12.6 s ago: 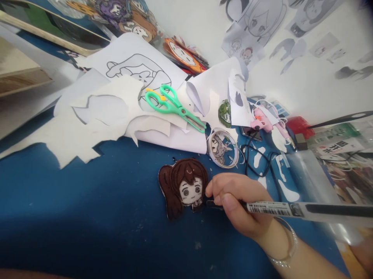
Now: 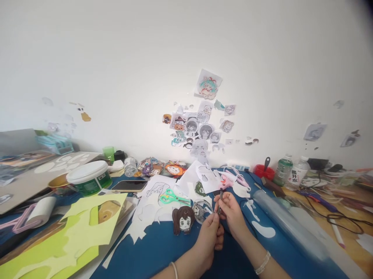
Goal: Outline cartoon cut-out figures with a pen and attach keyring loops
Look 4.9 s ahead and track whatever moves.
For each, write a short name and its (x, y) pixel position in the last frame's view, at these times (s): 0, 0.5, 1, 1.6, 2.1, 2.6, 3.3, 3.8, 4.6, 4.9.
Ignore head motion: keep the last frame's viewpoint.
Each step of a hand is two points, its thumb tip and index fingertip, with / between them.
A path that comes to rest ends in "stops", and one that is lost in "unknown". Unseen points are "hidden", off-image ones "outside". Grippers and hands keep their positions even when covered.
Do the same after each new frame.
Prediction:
black gel pen: (220, 208) (229, 204) (231, 203) (232, 203) (227, 209) (224, 213) (225, 211) (227, 209) (230, 211) (224, 216)
left hand: (217, 212)/(223, 221) (220, 215)/(226, 224) (180, 203)/(176, 205) (193, 205)/(196, 189) (202, 215)/(205, 194) unknown
right hand: (217, 199)/(222, 200) (229, 191)/(232, 189) unknown

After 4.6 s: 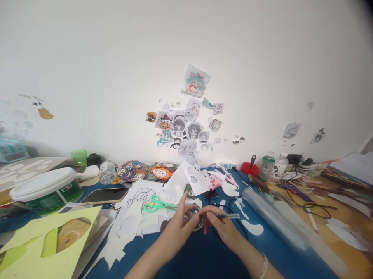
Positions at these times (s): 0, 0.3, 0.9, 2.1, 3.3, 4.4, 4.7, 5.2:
black gel pen: (221, 216) (215, 222) (213, 214) (211, 219) (210, 207) stops
left hand: (197, 214)/(186, 191) (182, 196)/(186, 191) (178, 191)/(175, 186) (175, 194)/(178, 196) (174, 195)/(174, 198) (149, 200)/(143, 196) (153, 201)/(149, 197) (159, 206)/(155, 199)
right hand: (205, 212)/(197, 218) (201, 218)/(190, 221) (202, 214)/(198, 222) (199, 216)/(205, 229) (201, 213)/(204, 223) (213, 212)/(210, 211) stops

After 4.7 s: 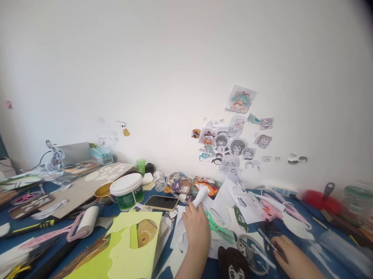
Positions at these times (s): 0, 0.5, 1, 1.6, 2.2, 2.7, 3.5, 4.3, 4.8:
brown-haired girl cut-out: (234, 266) (234, 266) (234, 266) (234, 266) (234, 266) (234, 266) (235, 266) (218, 209) (232, 223)
white sheet with line drawing: (197, 204) (197, 206) (198, 212) (196, 211) (198, 213) (201, 211) (199, 208) stops
left hand: (204, 216)/(199, 211) (210, 223)/(205, 214) (214, 229)/(210, 222) (214, 229)/(209, 224) (217, 231)/(211, 228) (215, 228)/(209, 226) (225, 266)/(225, 250) (209, 205)/(209, 204) (223, 211)/(222, 210)
right hand: (276, 251)/(271, 249) (275, 249)/(269, 248) (276, 249)/(270, 247) (275, 249)/(269, 247) (277, 248)/(270, 246) (275, 245)/(271, 245) (277, 248)/(274, 245) (278, 247)/(271, 243) (267, 239)/(260, 240)

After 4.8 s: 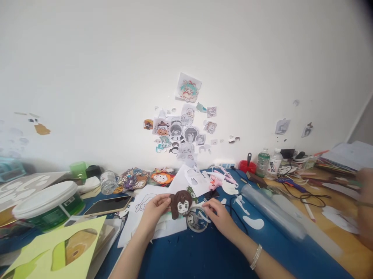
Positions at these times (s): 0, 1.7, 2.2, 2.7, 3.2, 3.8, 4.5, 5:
brown-haired girl cut-out: (181, 204) (62, 252) (47, 262) stops
left hand: (171, 197)/(172, 196) (33, 242)/(30, 243) (167, 217)/(161, 215) (156, 208)/(150, 203) (151, 207)/(146, 201) (153, 206)/(147, 201) stops
right hand: (206, 207)/(202, 210) (205, 208)/(205, 219) (205, 210)/(206, 220) (203, 211)/(202, 218) (189, 207)/(191, 220) (196, 146)/(197, 155) (129, 179)/(130, 173) (140, 173)/(143, 168)

